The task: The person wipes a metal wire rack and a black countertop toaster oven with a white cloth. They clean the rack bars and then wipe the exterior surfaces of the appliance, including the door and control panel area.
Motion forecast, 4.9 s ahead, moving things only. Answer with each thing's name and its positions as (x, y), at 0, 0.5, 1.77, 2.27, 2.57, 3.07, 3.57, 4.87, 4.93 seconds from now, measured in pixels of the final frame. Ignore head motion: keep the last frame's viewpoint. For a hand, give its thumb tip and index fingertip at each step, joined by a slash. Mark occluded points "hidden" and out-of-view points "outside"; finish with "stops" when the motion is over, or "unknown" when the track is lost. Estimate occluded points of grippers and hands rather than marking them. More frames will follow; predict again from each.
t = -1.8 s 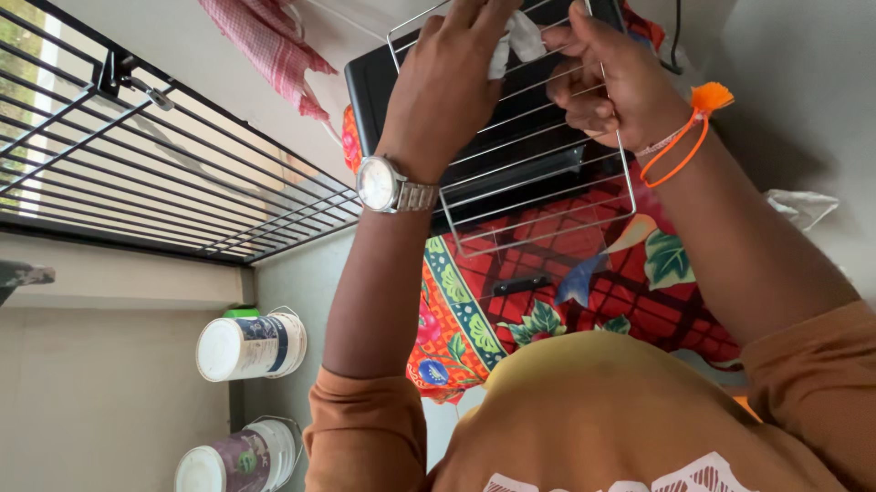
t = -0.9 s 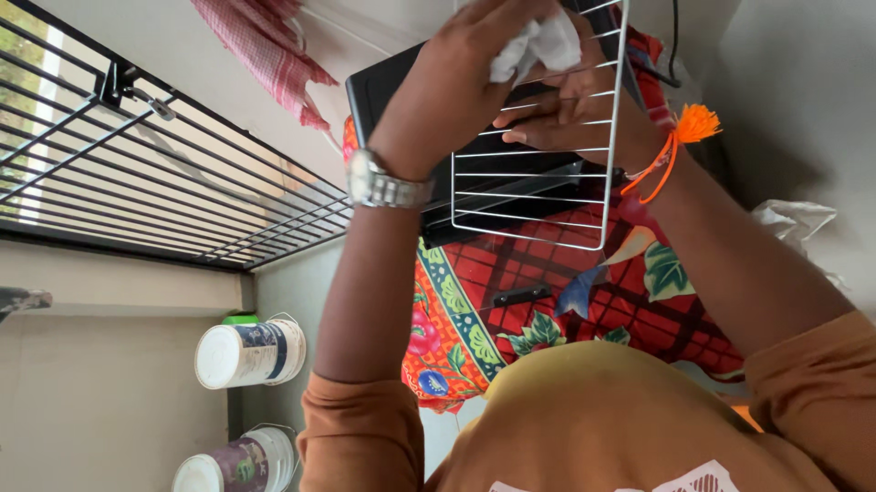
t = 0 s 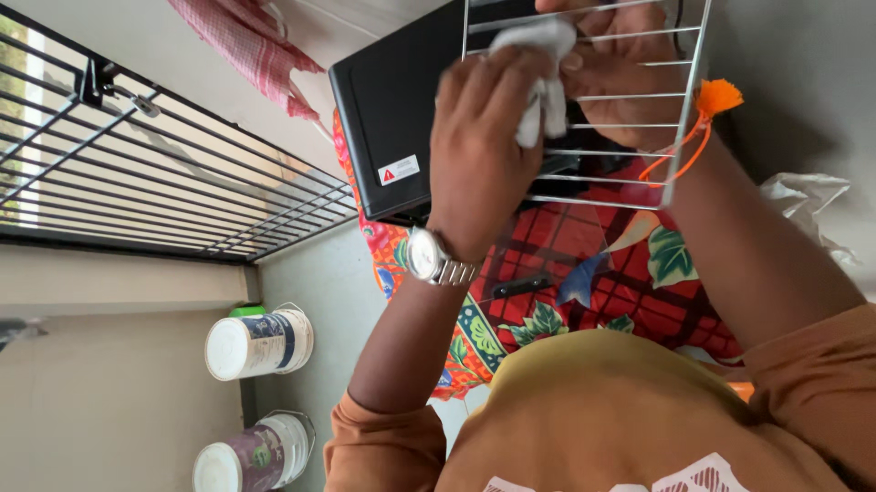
metal wire rack: (582, 75) (590, 72) (546, 79) (536, 90) (552, 86) (552, 82) (538, 100) (561, 107) (563, 106)
white cloth: (537, 66) hidden (447, 104) (387, 73) (516, 8) (543, 153) (589, 19) (494, 30) (496, 32)
right hand: (566, 83)/outside (601, 91)/outside (566, 112)/outside (528, 118)/(548, 7) (528, 116)/outside (561, 114)/outside (526, 132)/(535, 39) (538, 131)/(556, 31) (539, 131)/(559, 26)

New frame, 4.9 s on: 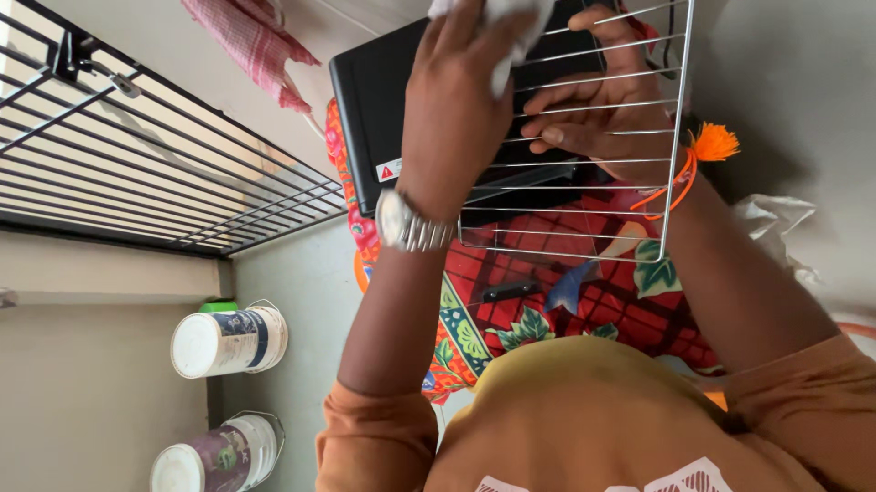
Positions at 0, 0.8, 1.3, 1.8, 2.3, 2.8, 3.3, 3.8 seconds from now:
metal wire rack: (572, 107) (548, 111) (548, 90) (545, 102) (566, 85) (571, 86) (575, 98) (569, 96)
white cloth: (513, 27) (500, 38) (670, 114) (638, 2) (595, 163) (505, 48) (527, 62) (526, 62)
left hand: (499, 81)/(518, 32) (492, 61)/outside (654, 181)/(708, 144) (607, 45)/outside (582, 216)/(608, 186) (484, 60)/outside (522, 111)/(522, 36) (516, 100)/(528, 37)
right hand: (547, 130)/(573, 27) (533, 150)/(542, 42) (537, 127)/(554, 35) (540, 139)/(555, 60) (556, 112)/(590, 5) (554, 115)/(582, 4) (559, 115)/(571, 10) (558, 107)/(544, 10)

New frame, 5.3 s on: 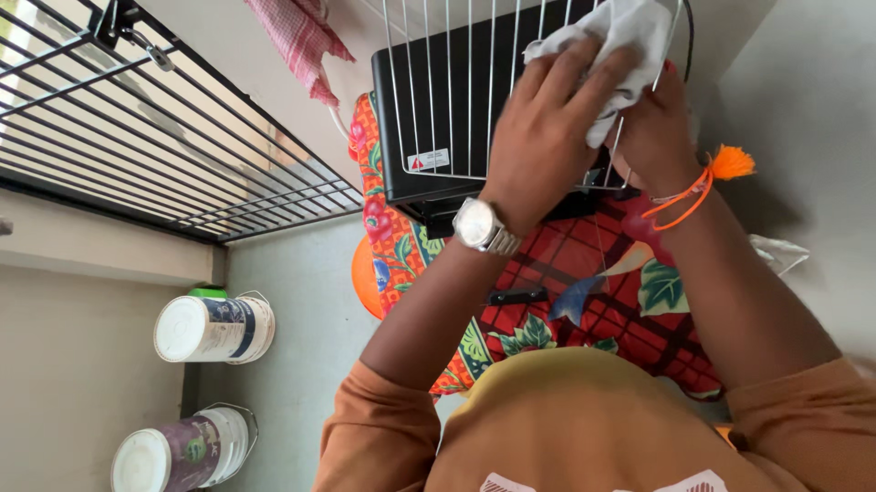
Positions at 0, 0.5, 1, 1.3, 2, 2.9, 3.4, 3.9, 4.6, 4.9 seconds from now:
metal wire rack: (527, 61) (547, 69) (537, 65) (549, 57) (542, 59) (544, 60) (534, 66) (543, 69) (536, 78) (533, 79)
white cloth: (619, 48) (427, 35) (567, 66) (409, 45) (642, 150) (527, 86) (587, 92) (403, 49) (627, 125) (525, 62)
left hand: (594, 119)/(622, 48) (429, 42)/outside (526, 126)/(559, 80) (416, 56)/(407, 10) (620, 195)/(636, 160) (544, 124)/(541, 95) (576, 146)/(584, 106) (414, 55)/(394, 28) (618, 173)/(629, 141) (485, 97)/(499, 58)
right hand: (617, 75)/(606, 67) (623, 60)/(590, 80) (647, 58)/(616, 76) (649, 45)/(607, 70) (660, 58)/(619, 75) (644, 66)/(606, 85) (639, 65)/(616, 89) (634, 73)/(594, 92) (644, 74)/(622, 94) (629, 78)/(592, 97)

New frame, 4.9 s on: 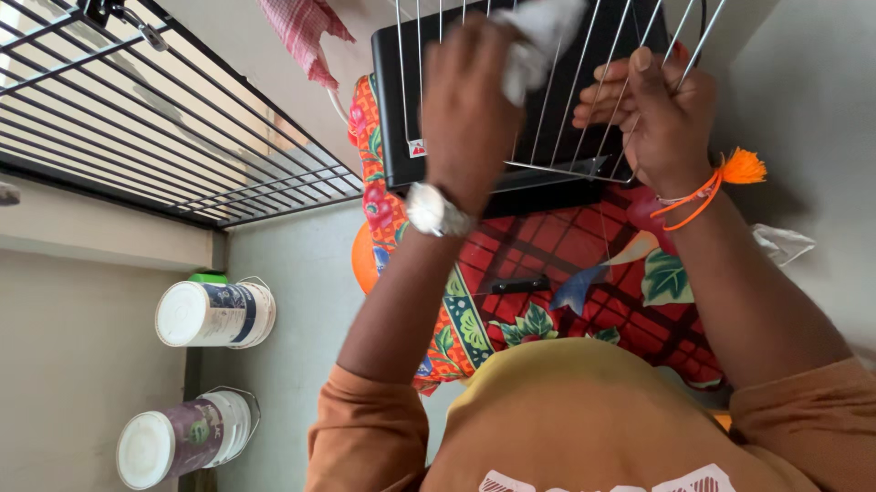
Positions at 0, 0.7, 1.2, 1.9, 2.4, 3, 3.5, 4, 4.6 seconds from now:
white cloth: (538, 38) (620, 91) (499, 23) (608, 104) (454, 22) (621, 121) (426, 10) (609, 104) (467, 24)
left hand: (494, 76)/(510, 33) (603, 154)/(625, 107) (482, 39)/(481, 10) (605, 156)/(620, 118) (451, 42)/(440, 9) (614, 166)/(625, 134) (426, 17)/outside (602, 159)/(613, 124) (457, 35)/outside

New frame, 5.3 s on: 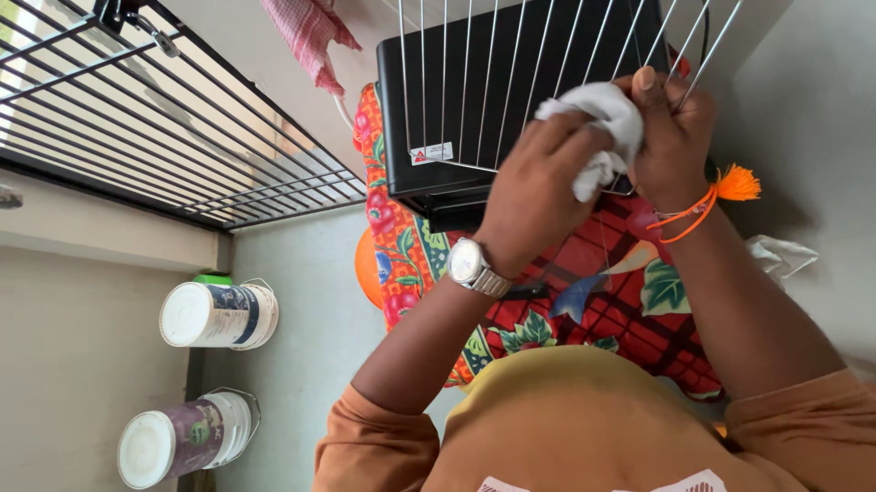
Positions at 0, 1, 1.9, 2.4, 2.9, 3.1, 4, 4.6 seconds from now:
metal wire rack: (550, 66) (550, 68) (551, 69) (551, 70) (529, 108) (567, 111) (580, 155) (586, 93)
white cloth: (602, 123) (619, 130) (586, 87) (534, 80) (485, 73) (456, 91) (447, 109) (445, 125)
left hand: (598, 178)/(607, 142) (621, 180)/(628, 152) (584, 140)/(592, 108) unknown
right hand: (648, 77)/(610, 102) (654, 79)/(619, 99) (654, 88)/(622, 91) (651, 82)/(611, 105) (759, 70)/(670, 47) (696, 109)/(645, 83) (666, 118)/(635, 143) (737, 112)/(713, 71)

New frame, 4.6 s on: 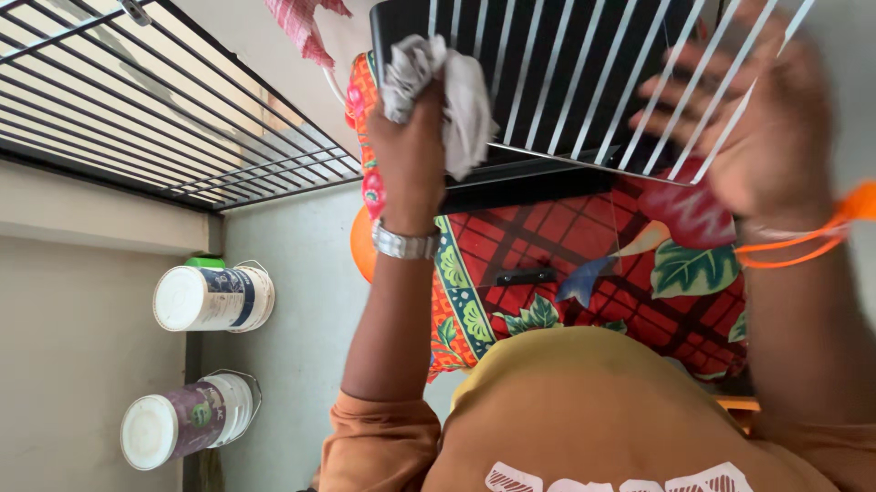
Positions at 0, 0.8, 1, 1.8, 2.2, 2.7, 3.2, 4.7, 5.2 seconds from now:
metal wire rack: (595, 55) (608, 140) (616, 111) (603, 93) (565, 100) (564, 81) (661, 121) (644, 91) (638, 84)
white cloth: (443, 96) (452, 123) (439, 114) (483, 110) (461, 97) (453, 104) (466, 107) (476, 116) (471, 119)
left hand: (435, 77)/(435, 63) (463, 115)/(460, 101) (448, 97)/(447, 82) (492, 88)/(493, 78) (453, 66)/(460, 59) (442, 70)/(452, 63) (461, 75)/(463, 69) (481, 82)/(477, 73) (476, 78)/(474, 72)
right hand: (762, 68)/(734, 24) (718, 82)/(683, 87) (837, 56)/(729, 31) (698, 55)/(655, 63) (657, 105)/(643, 81) (660, 140)/(601, 131) (771, 98)/(703, 146) (813, 94)/(725, 77) (711, 109)/(660, 94)

